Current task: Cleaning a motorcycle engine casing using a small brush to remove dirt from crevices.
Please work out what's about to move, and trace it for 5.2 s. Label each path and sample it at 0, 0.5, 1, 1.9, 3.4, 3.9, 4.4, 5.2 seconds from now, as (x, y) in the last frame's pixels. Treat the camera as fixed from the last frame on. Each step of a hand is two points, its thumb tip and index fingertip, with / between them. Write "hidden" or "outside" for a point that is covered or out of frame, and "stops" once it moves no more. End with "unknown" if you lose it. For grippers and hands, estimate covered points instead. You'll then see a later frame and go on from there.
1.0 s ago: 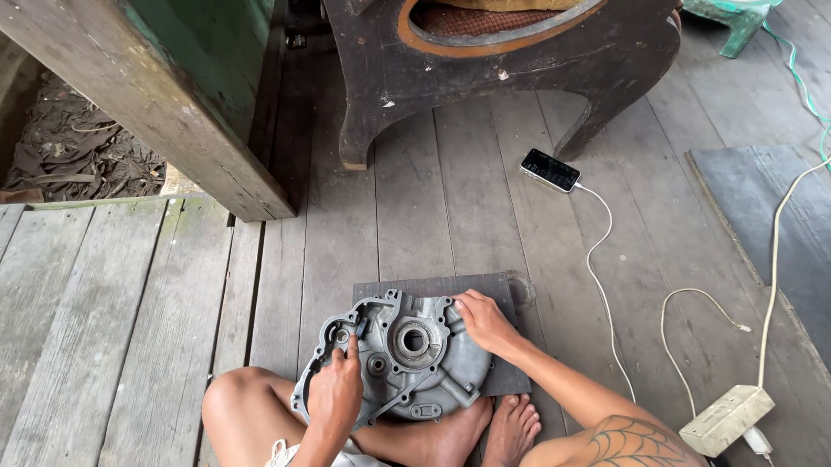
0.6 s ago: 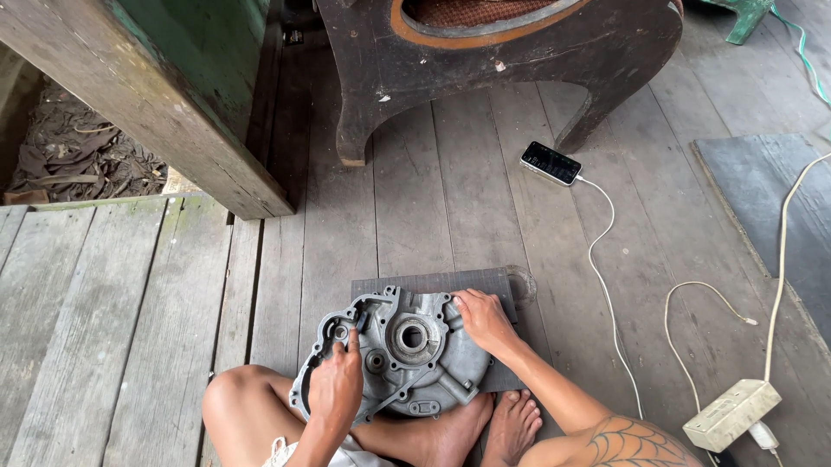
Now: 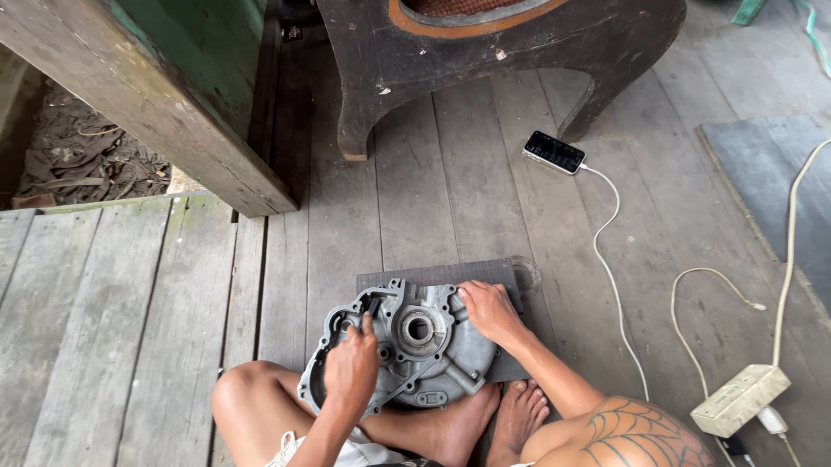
grey metal engine casing: (401, 345) (398, 344) (401, 345) (407, 343) (394, 334) (413, 339) stops
small blue brush: (366, 318) (347, 344) (357, 338) (376, 319) (476, 274) (455, 253) (450, 280) (462, 259)
left hand: (358, 343)/(360, 311) (333, 373)/(343, 331) (347, 359)/(351, 323) (369, 344)/(371, 317) (410, 334)/(384, 305) (333, 343)/(332, 344) stops
right hand: (462, 292)/(459, 289) (461, 293)/(457, 289) (464, 293)/(463, 295) (469, 292)/(476, 301) (469, 260)/(467, 270) (432, 267)/(451, 265) (423, 298)/(444, 298) (438, 277)/(458, 275)

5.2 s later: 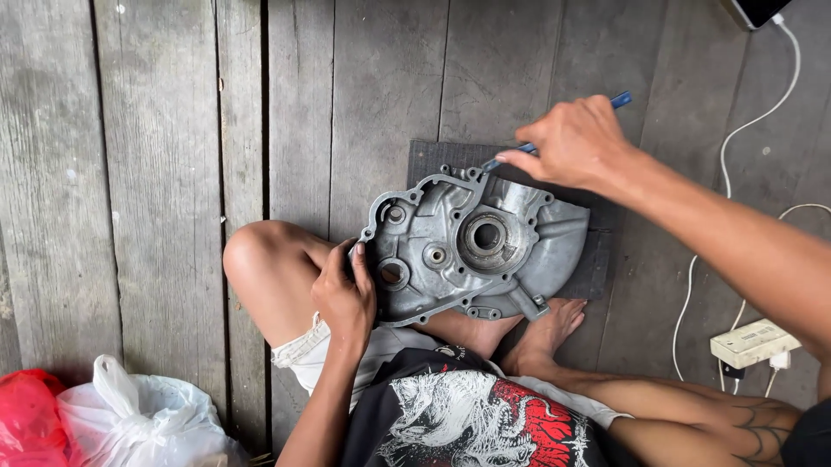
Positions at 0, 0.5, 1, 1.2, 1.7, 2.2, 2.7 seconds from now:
small blue brush: (552, 135) (524, 160) (523, 172) (538, 159) (513, 180) (542, 155) (558, 145)
left hand: (358, 245)/(358, 241) (355, 248)/(353, 245) (360, 254)/(357, 251) (363, 259)/(357, 257) (375, 258)/(361, 257) stops
right hand: (508, 158)/(534, 155) (481, 185)/(496, 174) (481, 200)/(507, 192) (493, 184)/(523, 179) (472, 206)/(496, 197) (497, 172)/(527, 167) (510, 155)/(536, 146)

